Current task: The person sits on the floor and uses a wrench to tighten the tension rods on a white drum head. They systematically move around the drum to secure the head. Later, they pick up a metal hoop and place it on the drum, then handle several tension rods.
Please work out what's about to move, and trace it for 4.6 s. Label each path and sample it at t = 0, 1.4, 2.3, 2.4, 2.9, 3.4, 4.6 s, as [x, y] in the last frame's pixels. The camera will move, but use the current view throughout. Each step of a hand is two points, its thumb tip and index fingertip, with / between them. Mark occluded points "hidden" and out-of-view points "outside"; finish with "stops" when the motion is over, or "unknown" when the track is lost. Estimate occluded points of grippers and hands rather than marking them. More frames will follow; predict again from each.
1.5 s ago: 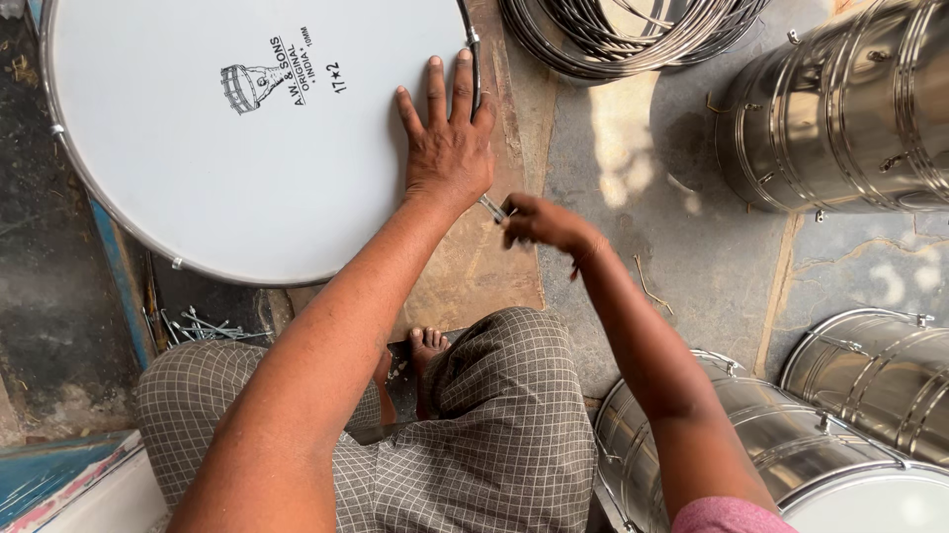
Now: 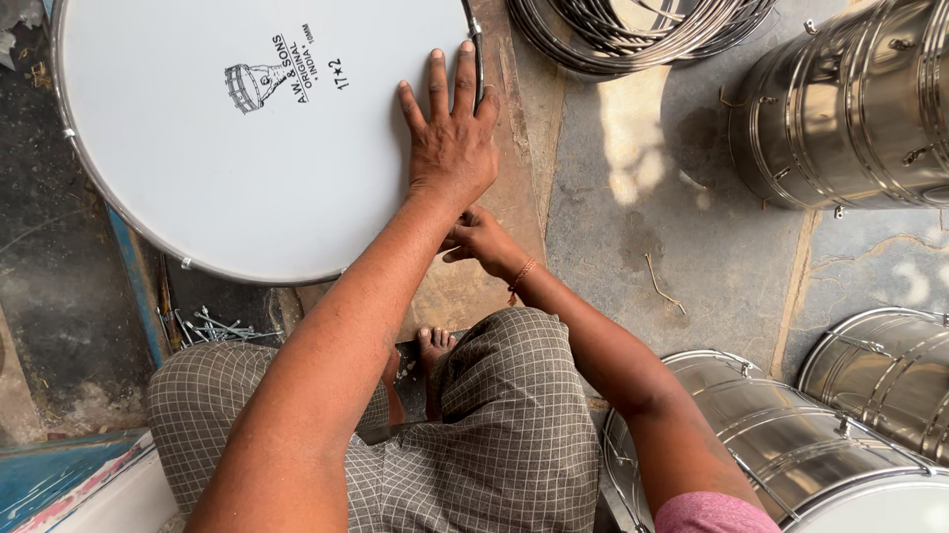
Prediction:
steel drum with printed white head: [267, 96] [267, 96] [267, 96] [267, 96] [267, 96] [328, 125] [284, 93]
small steel wrench: [457, 230] [465, 242] [549, 170] [550, 172] [521, 213] [485, 239] [467, 242]
left hand: [479, 141]/[489, 93] [481, 140]/[486, 92] [514, 132]/[491, 59] [494, 127]/[429, 50] [353, 292]/[247, 248] [237, 217]/[224, 220] [534, 148]/[515, 73]
right hand: [440, 226]/[436, 221] [452, 233]/[449, 227] [562, 190]/[560, 191] [564, 196]/[562, 192] [514, 228]/[520, 222] [466, 238]/[485, 236] [461, 238]/[469, 233]

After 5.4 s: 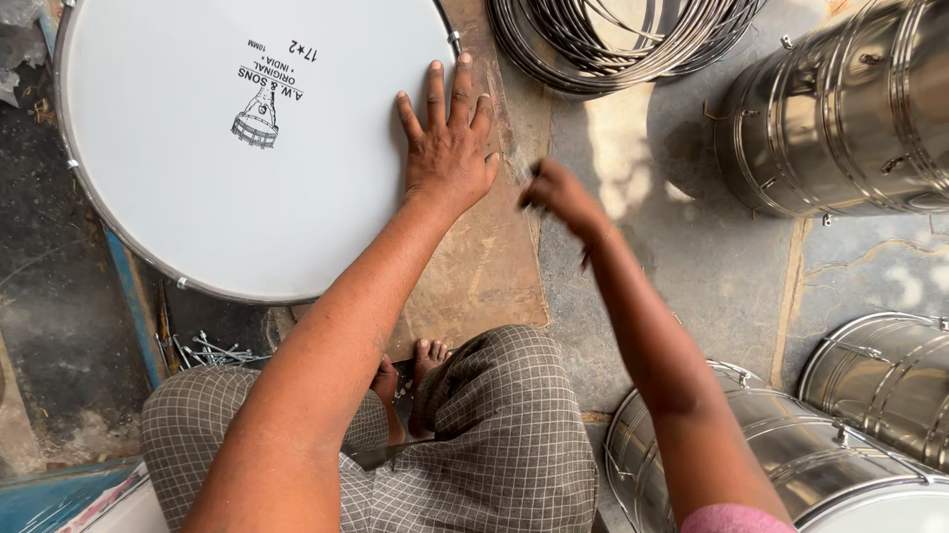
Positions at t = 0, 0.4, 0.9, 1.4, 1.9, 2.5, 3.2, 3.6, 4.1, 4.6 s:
small steel wrench: [522, 175] [442, 255] [534, 132] [442, 258] [490, 186] [434, 268] [541, 158] [439, 272] [492, 214] [464, 277]
left hand: [494, 159]/[485, 97] [490, 160]/[481, 102] [484, 159]/[480, 104] [469, 159]/[476, 113] [481, 181]/[475, 152] [468, 167]/[469, 157] [468, 171]/[473, 161] [466, 169]/[468, 162] [472, 177]/[468, 165] [466, 167]/[466, 162]
right hand: [530, 186]/[529, 181] [440, 244]/[440, 231] [538, 137]/[525, 139] [441, 237]/[434, 229] [486, 205]/[488, 208] [431, 265]/[430, 256] [545, 164]/[543, 168] [438, 267]/[435, 259] [481, 217]/[478, 223] [459, 279]/[464, 275]

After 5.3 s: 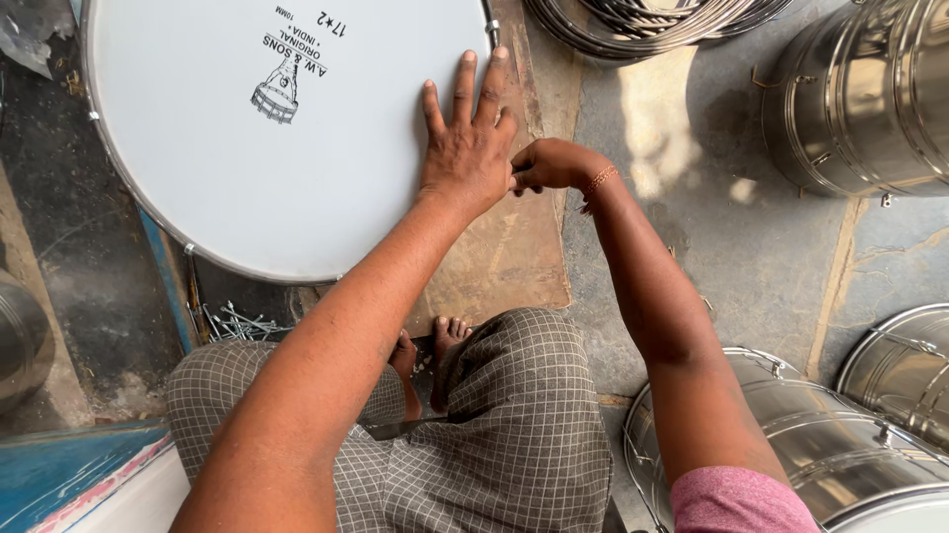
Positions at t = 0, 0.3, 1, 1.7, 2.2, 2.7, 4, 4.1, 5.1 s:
small steel wrench: [516, 172] [501, 236] [520, 174] [455, 252] [511, 161] [473, 252] [479, 247] [493, 223] [472, 244]
left hand: [507, 166]/[495, 133] [492, 142]/[494, 135] [506, 166]/[497, 132] [486, 143]/[490, 134] [498, 155]/[489, 142] [486, 144]/[491, 135] stops
right hand: [510, 185]/[522, 188] [503, 245]/[506, 248] [509, 192]/[506, 185] [450, 237]/[449, 227] [505, 181]/[506, 177] [467, 260]/[466, 249] [468, 233]/[462, 224] [489, 224]/[481, 222] [463, 246]/[464, 230]

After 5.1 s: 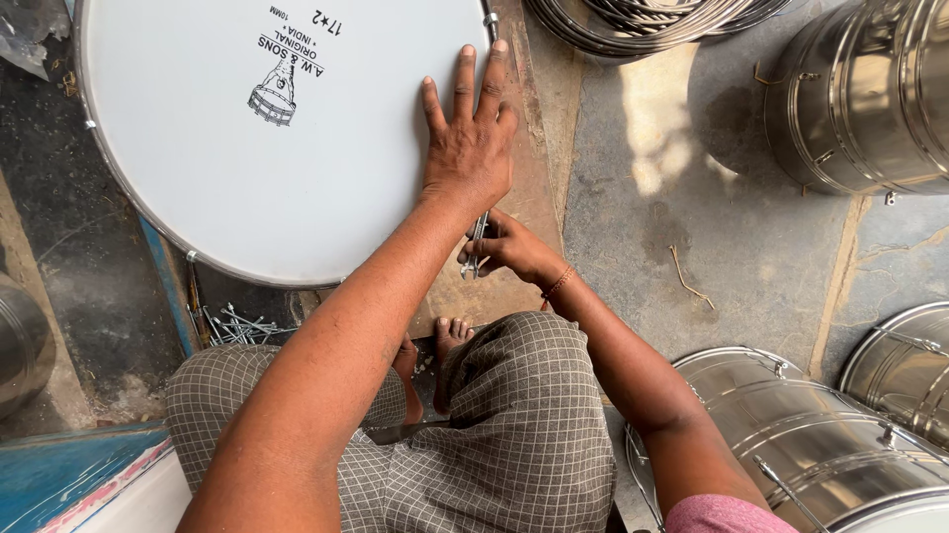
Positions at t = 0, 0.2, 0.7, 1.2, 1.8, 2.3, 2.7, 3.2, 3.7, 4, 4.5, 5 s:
steel drum with printed white head: [286, 99] [286, 99] [286, 99] [286, 99] [286, 99] [286, 99] [286, 99] [286, 99] [286, 99] [362, 110] [322, 102] [310, 85]
small steel wrench: [476, 243] [473, 248] [457, 253] [523, 213] [495, 215] [524, 144] [566, 222] [641, 286] [521, 272] [497, 234] [565, 192] [474, 254]
left hand: [490, 137]/[492, 128] [489, 140]/[493, 128] [491, 136]/[493, 133] [498, 134]/[496, 132] [486, 133]/[488, 123] [491, 132]/[491, 114] [514, 93]/[494, 43] [378, 303]/[343, 231] [299, 210]/[206, 200] [293, 209]/[286, 214] [347, 273]/[327, 251] [523, 163]/[503, 82]
right hand: [467, 245]/[467, 228] [464, 253]/[464, 238] [461, 233]/[454, 229] [515, 224]/[518, 225] [492, 223]/[492, 228] [531, 139]/[555, 139] [570, 235]/[571, 237] [641, 307]/[641, 304] [508, 278]/[518, 261] [478, 240]/[491, 224] [550, 206]/[570, 189] [469, 263]/[479, 257]

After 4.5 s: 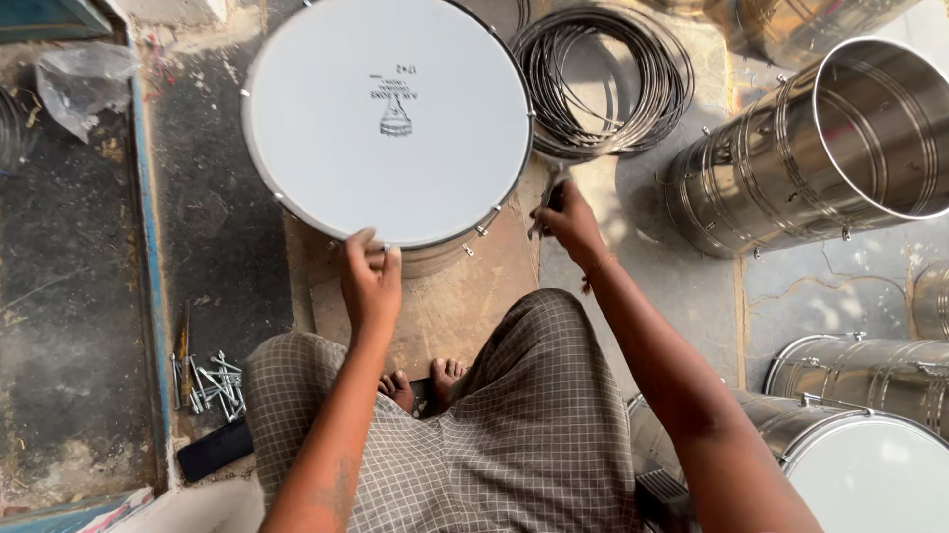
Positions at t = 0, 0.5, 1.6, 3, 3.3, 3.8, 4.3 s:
small steel wrench: [547, 200] [475, 257] [477, 265] [492, 243] [505, 214] [453, 258] [501, 224]
left hand: [395, 249]/[377, 233] [518, 178]/[505, 122] [505, 184]/[504, 123] stops
right hand: [537, 210]/[550, 199] [471, 263]/[478, 260] [476, 266]/[477, 263] [486, 244]/[482, 252] [508, 213]/[515, 218] [454, 256]/[449, 247] [502, 227]/[506, 233]

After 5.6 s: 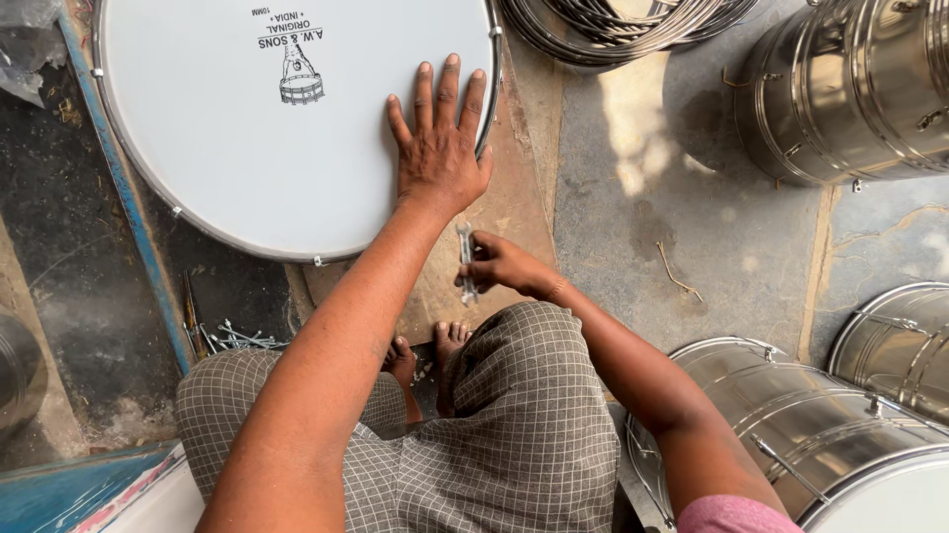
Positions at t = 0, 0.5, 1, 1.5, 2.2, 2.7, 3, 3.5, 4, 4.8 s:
small steel wrench: [466, 262] [491, 191] [468, 259] [488, 190] [438, 245] [508, 177] [459, 252] [493, 179] [451, 244] [524, 198]
right hand: [461, 262]/[465, 257] [488, 197]/[495, 202] [465, 261]/[468, 256] [486, 201]/[494, 204] [435, 241]/[430, 234] [512, 192]/[520, 188] [452, 261]/[456, 249] [488, 196]/[492, 196] [447, 249]/[443, 235] [533, 201]/[549, 207]

